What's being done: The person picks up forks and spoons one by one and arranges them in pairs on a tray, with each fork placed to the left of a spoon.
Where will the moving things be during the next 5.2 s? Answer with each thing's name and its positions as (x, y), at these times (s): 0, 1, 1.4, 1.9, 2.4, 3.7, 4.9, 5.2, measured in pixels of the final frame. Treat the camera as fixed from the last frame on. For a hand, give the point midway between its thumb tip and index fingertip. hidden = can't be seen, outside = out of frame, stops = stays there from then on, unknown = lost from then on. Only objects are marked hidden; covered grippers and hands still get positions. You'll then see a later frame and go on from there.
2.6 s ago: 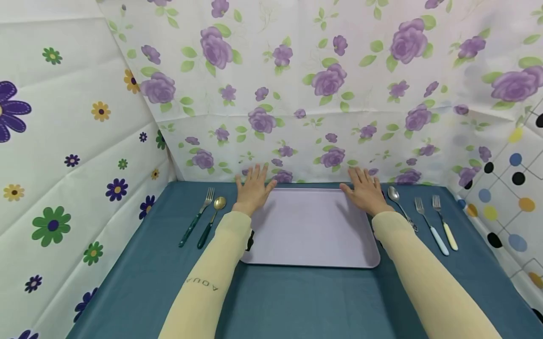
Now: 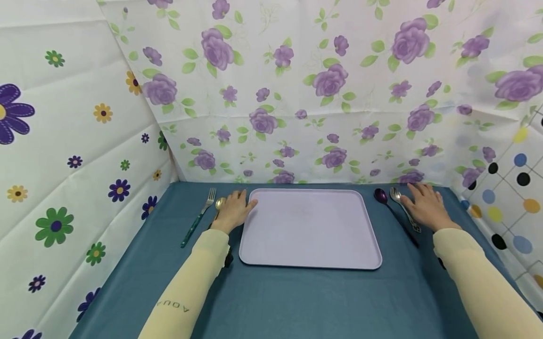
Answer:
left hand: (248, 194) (248, 204) (247, 204) (247, 204) (247, 204) (247, 208) stops
right hand: (397, 188) (412, 194) (416, 197) (417, 205) (419, 212) (421, 218) stops

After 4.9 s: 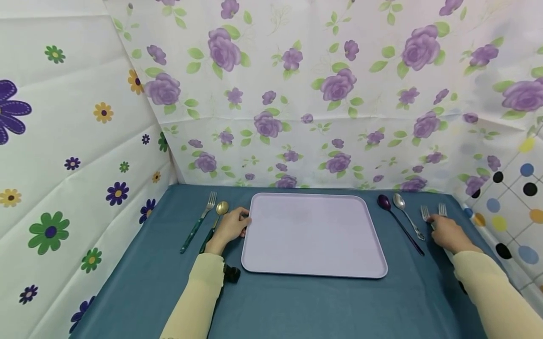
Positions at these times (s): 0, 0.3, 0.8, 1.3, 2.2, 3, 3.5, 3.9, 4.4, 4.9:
fork with light blue handle: (437, 235) (437, 235) (435, 231) (430, 228) (421, 223) (407, 221) (399, 220) (394, 219) (389, 219) (379, 218)
right hand: (424, 225) (425, 225) (422, 219) (418, 216) (408, 211) (394, 207) (386, 206) (381, 206) (375, 205) (367, 204)

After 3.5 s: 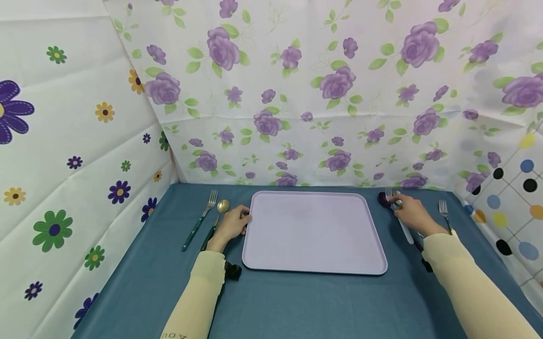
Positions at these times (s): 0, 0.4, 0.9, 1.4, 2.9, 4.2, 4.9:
fork with light blue handle: (400, 218) (394, 217) (389, 216) (379, 215) (360, 214) (338, 214) (329, 214)
right hand: (386, 204) (382, 204) (375, 203) (367, 202) (346, 202) (327, 204) (317, 206)

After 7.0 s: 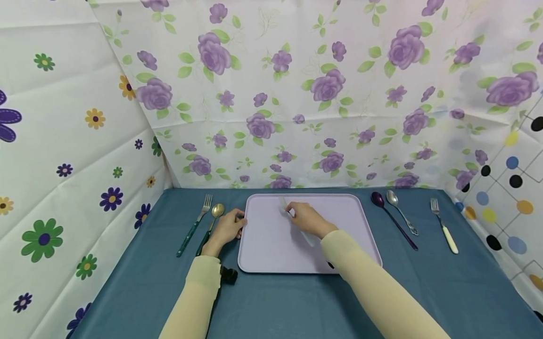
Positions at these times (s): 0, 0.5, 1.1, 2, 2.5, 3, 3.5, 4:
fork with light blue handle: (297, 223) (290, 224) (284, 226) (273, 228) (267, 231) (263, 231) stops
right hand: (286, 214) (279, 214) (274, 215) (265, 221) (263, 226) (260, 223) stops

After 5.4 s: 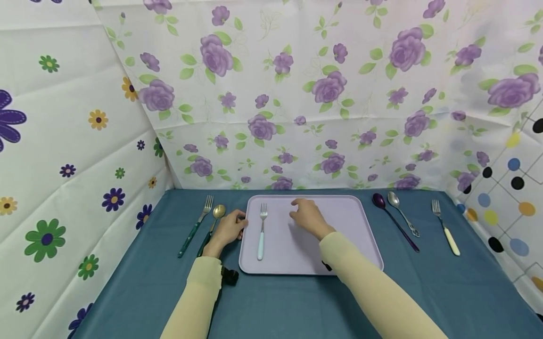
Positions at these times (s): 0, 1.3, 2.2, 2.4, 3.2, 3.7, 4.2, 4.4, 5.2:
right hand: (288, 207) (329, 200) (363, 195) (370, 196) (382, 206) stops

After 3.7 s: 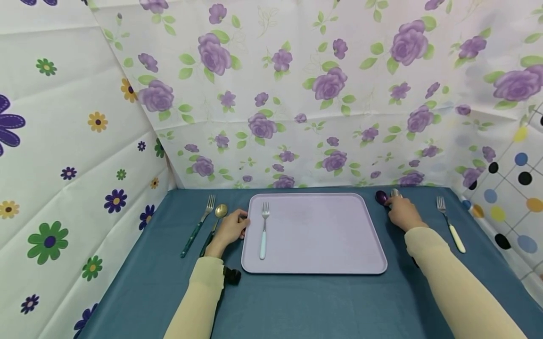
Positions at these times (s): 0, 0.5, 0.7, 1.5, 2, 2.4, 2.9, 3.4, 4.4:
dark purple spoon: (397, 219) (397, 219) (397, 218) (397, 219) (395, 217) (387, 216) (380, 212) (375, 211) (370, 214)
right hand: (382, 206) (381, 206) (382, 207) (385, 206) (383, 202) (374, 200) (369, 198) (364, 198) (360, 198)

